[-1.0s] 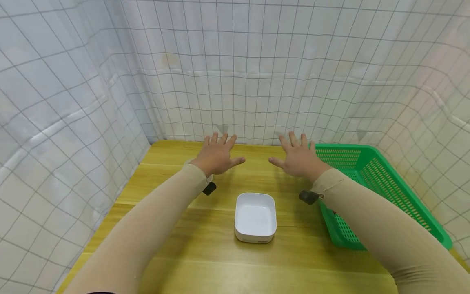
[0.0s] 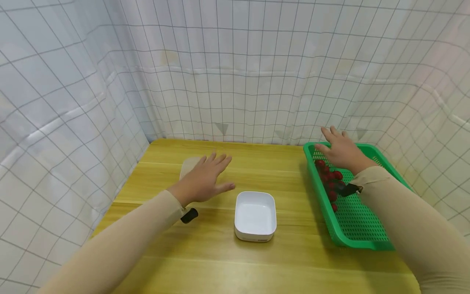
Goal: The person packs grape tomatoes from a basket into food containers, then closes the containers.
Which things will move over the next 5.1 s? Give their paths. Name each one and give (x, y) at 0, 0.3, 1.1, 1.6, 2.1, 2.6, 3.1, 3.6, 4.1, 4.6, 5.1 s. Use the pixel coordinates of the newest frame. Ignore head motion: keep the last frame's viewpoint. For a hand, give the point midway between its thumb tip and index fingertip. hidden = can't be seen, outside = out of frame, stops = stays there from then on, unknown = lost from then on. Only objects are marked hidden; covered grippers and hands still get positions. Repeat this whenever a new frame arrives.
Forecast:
red grape tomato: (338, 176) (338, 176) (338, 176) (338, 176) (338, 176) (338, 177) (339, 177) (339, 177) (341, 172) (343, 167) (337, 159)
left hand: (226, 171) (227, 183) (234, 207) (237, 210) (236, 210) unknown
right hand: (310, 137) (316, 142) (328, 164) (333, 175) (331, 176) (331, 177) (331, 177) (331, 178) (333, 174) (335, 169) (329, 160)

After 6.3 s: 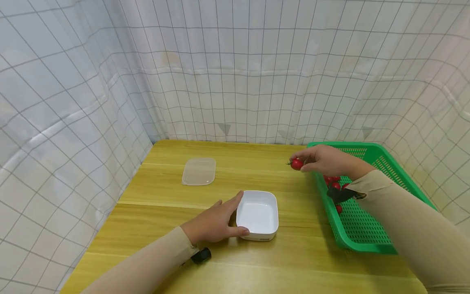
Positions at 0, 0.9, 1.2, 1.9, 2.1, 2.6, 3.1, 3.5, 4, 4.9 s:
red grape tomato: (297, 164) (265, 193) (262, 197) (259, 200) (259, 201) (258, 202) (254, 229) stops
right hand: (288, 165) (257, 195) (253, 199) (251, 202) (250, 203) (249, 204) (250, 204) (263, 187) (305, 162) (339, 184)

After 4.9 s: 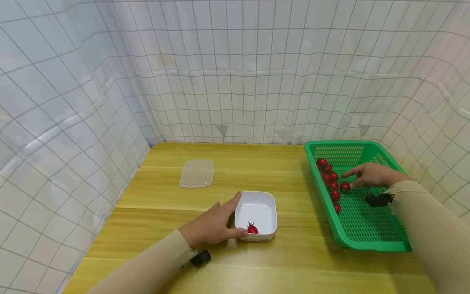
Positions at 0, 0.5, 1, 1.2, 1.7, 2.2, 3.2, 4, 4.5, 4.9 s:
red grape tomato: (345, 187) (345, 186) (343, 188) (343, 188) (343, 188) (345, 182) (338, 162) (301, 168) (280, 181) (271, 188)
right hand: (337, 183) (337, 187) (334, 187) (335, 188) (335, 187) (336, 183) (327, 163) (291, 171) (271, 184) (262, 190)

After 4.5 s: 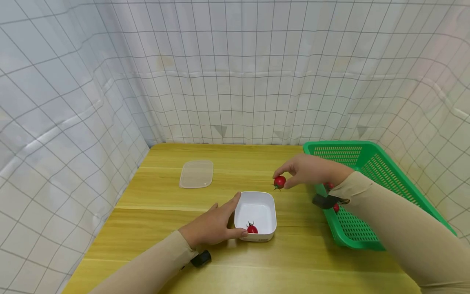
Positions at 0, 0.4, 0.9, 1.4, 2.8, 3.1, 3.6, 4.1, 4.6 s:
red grape tomato: (280, 181) (270, 188) (261, 201) (263, 207) stops
right hand: (271, 184) (262, 190) (256, 197) (258, 191) (327, 180) (329, 189) (327, 193) stops

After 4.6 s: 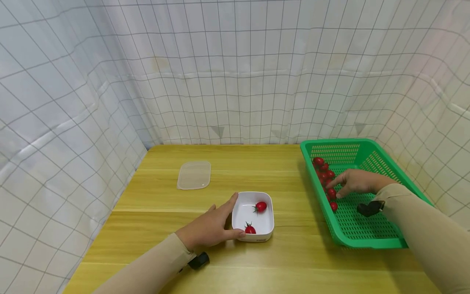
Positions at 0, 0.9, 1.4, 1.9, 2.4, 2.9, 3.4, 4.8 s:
red grape tomato: (331, 194) (333, 194) (333, 194) (333, 193) (333, 194) (335, 191) (337, 187) (279, 180)
right hand: (323, 193) (325, 194) (325, 194) (325, 195) (325, 195) (326, 191) (327, 186) (271, 182)

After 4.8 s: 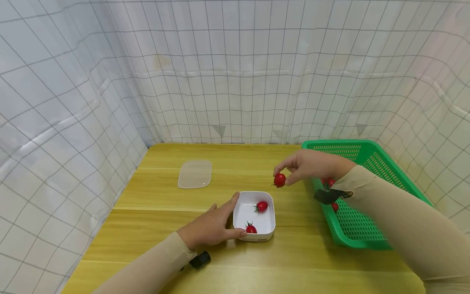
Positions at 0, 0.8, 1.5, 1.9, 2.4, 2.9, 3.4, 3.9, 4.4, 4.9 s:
red grape tomato: (280, 180) (253, 201) (249, 213) stops
right hand: (272, 181) (248, 196) (292, 161) (317, 167) (324, 183) (325, 187) stops

